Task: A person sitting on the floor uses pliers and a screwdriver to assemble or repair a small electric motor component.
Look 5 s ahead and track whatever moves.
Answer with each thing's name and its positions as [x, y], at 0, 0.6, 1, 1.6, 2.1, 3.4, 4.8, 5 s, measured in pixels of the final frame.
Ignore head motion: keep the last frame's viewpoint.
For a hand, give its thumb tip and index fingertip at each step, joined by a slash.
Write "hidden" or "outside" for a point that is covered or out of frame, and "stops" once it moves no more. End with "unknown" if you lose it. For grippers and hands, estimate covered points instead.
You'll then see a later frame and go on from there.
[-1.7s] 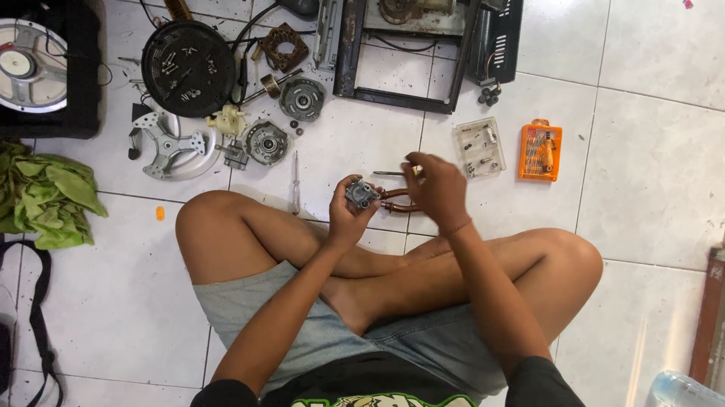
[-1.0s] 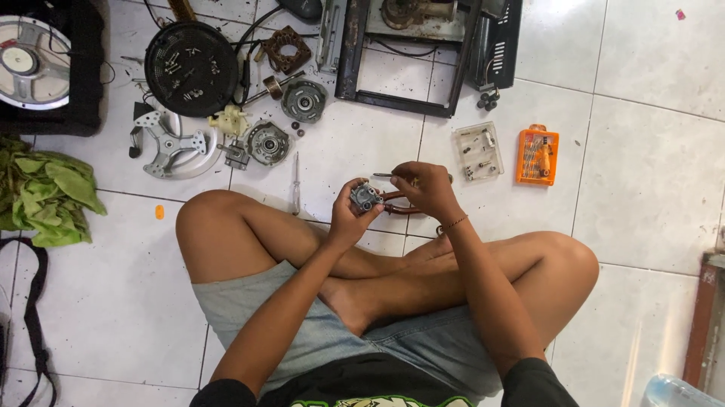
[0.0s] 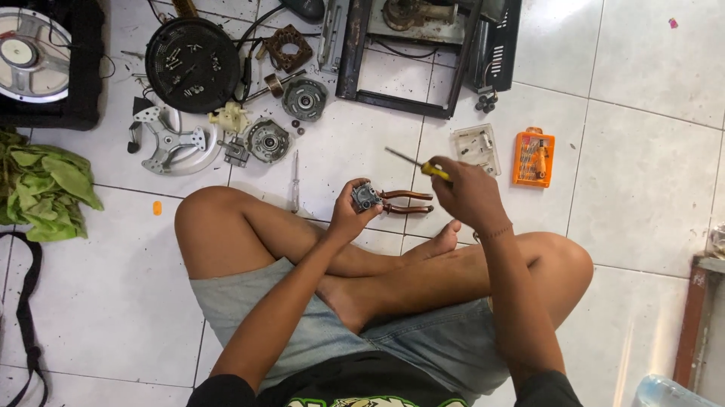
yellow and dark green screwdriver: [428, 168] [416, 202] [416, 201] [414, 202] [418, 201] [401, 169] stops
right hand: [437, 181]/[432, 165] [425, 206]/[414, 196] [423, 206]/[414, 194] [422, 206]/[414, 196] [426, 206]/[417, 196] [389, 197]/[384, 187] [383, 204]/[374, 191] [383, 202]/[373, 191]

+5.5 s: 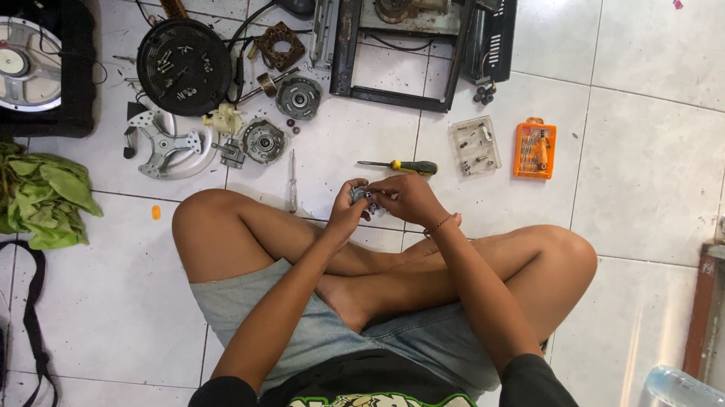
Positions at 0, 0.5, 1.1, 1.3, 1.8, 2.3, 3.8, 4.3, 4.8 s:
small gray metal motor component: [361, 197] [360, 196] [357, 192] [356, 192] [358, 190] [361, 193] [340, 184] stops
yellow and dark green screwdriver: [398, 165] [398, 165] [398, 165] [398, 165] [398, 165] [398, 165] [393, 202] stops
left hand: [369, 199]/[366, 183] [367, 199]/[364, 183] [367, 197]/[358, 179] [368, 197]/[357, 179] [366, 194]/[361, 177] [366, 197]/[364, 180] [352, 193]/[344, 171] stops
right hand: [379, 199]/[368, 188] [378, 194]/[368, 189] [374, 191]/[370, 188] [372, 191]/[370, 187] [386, 177]/[382, 173] [381, 191]/[376, 181] [400, 212]/[391, 199] stops

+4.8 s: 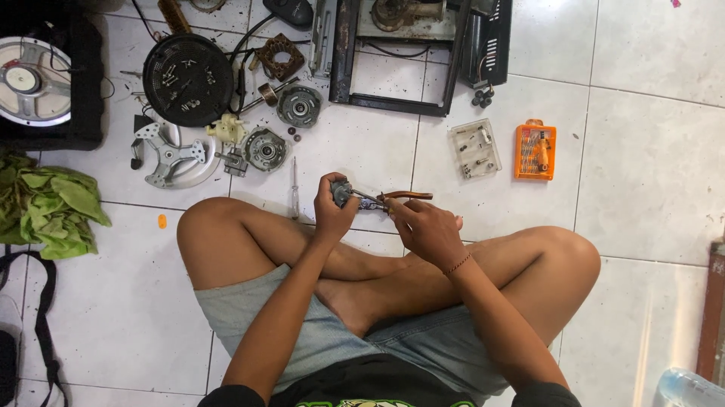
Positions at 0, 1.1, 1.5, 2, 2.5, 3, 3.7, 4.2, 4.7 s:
yellow and dark green screwdriver: [389, 207] [389, 207] [389, 207] [392, 210] [398, 211] [399, 214] [397, 217] stops
right hand: [398, 216]/[387, 202] [398, 216]/[387, 201] [398, 216]/[386, 201] [401, 218]/[390, 203] [407, 223]/[405, 202] [403, 231]/[406, 210] [401, 213]/[403, 235] [403, 218]/[402, 231] [400, 226]/[396, 228]

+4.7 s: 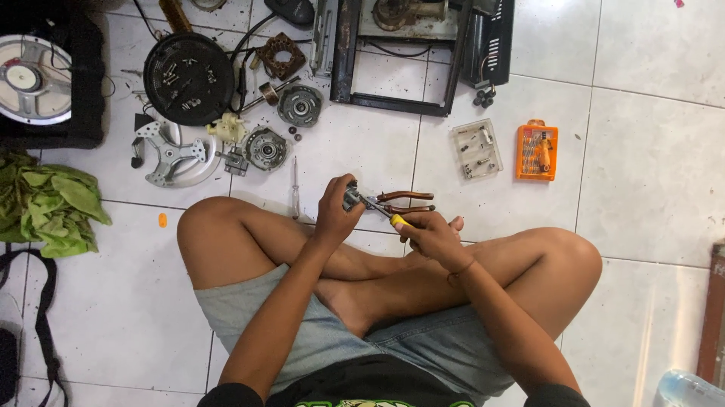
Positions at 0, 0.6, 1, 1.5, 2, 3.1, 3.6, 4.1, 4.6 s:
yellow and dark green screwdriver: [397, 220] [397, 215] [401, 210] [404, 212] [401, 214] [401, 208] [403, 205] [389, 201] [385, 203]
right hand: [400, 225]/[396, 227] [399, 216]/[413, 236] [403, 220]/[409, 208] [407, 226]/[411, 209] [408, 231]/[410, 211] [410, 223]/[412, 206] [412, 219]/[413, 204] [377, 213]/[376, 204] [373, 214]/[371, 206]

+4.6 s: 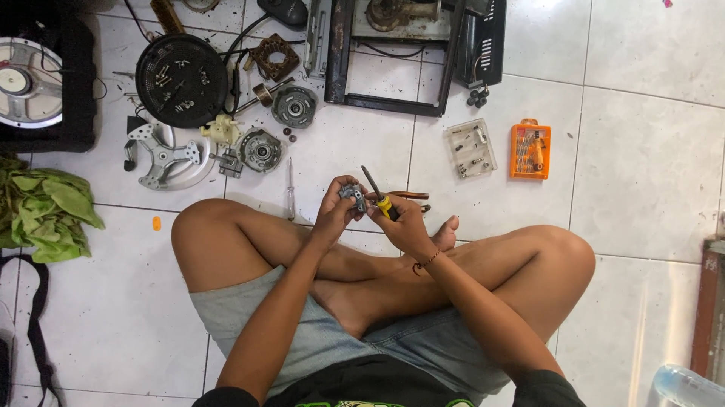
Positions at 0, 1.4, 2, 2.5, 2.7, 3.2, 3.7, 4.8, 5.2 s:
small gray metal motor component: [352, 197] [353, 197] [360, 197] [368, 203] [368, 204] [369, 203] [370, 203] [333, 191] [336, 191]
left hand: [352, 197]/[353, 180] [354, 197]/[351, 181] [352, 201]/[358, 176] [370, 222]/[370, 183] [370, 223]/[368, 183] [374, 228]/[367, 184] [378, 235]/[368, 185] [356, 200]/[335, 175] [360, 199]/[337, 173]
right hand: [371, 213]/[369, 205] [364, 221]/[369, 221] [379, 201]/[379, 197] [378, 207]/[383, 200] [379, 206]/[383, 200] [379, 207]/[381, 201] [381, 208]/[382, 202] [390, 218]/[385, 200] [389, 217]/[385, 199]

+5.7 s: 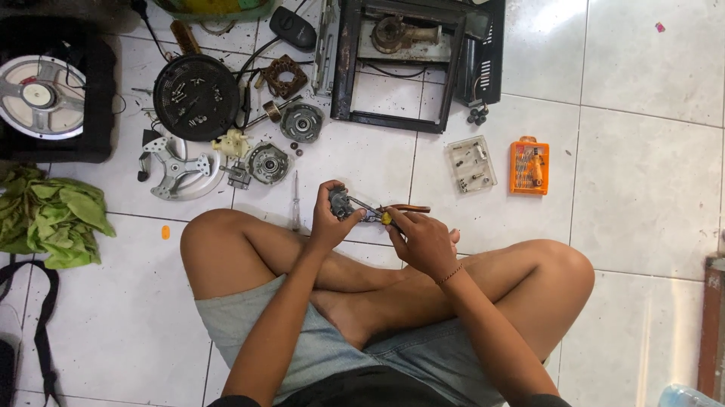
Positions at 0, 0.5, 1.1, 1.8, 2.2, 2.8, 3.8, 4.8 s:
small gray metal motor component: [340, 202] [346, 206] [349, 207] [337, 196] [337, 198] [343, 196] [351, 200] [354, 206]
yellow and dark green screwdriver: [385, 217] [389, 212] [392, 216] [386, 207] [403, 181] stops
left hand: [364, 212]/[342, 186] [363, 212]/[345, 186] [364, 214]/[349, 188] [360, 202]/[337, 179] [358, 199]/[339, 183] [345, 190]/[344, 177] [351, 203]/[353, 179] [371, 220]/[354, 192]
right hand: [392, 227]/[388, 210] [395, 219]/[393, 206] [399, 227]/[400, 215] [389, 217]/[389, 205] [411, 184]/[413, 173] [450, 128]/[449, 117] [378, 206]/[373, 197] [372, 203]/[369, 198]

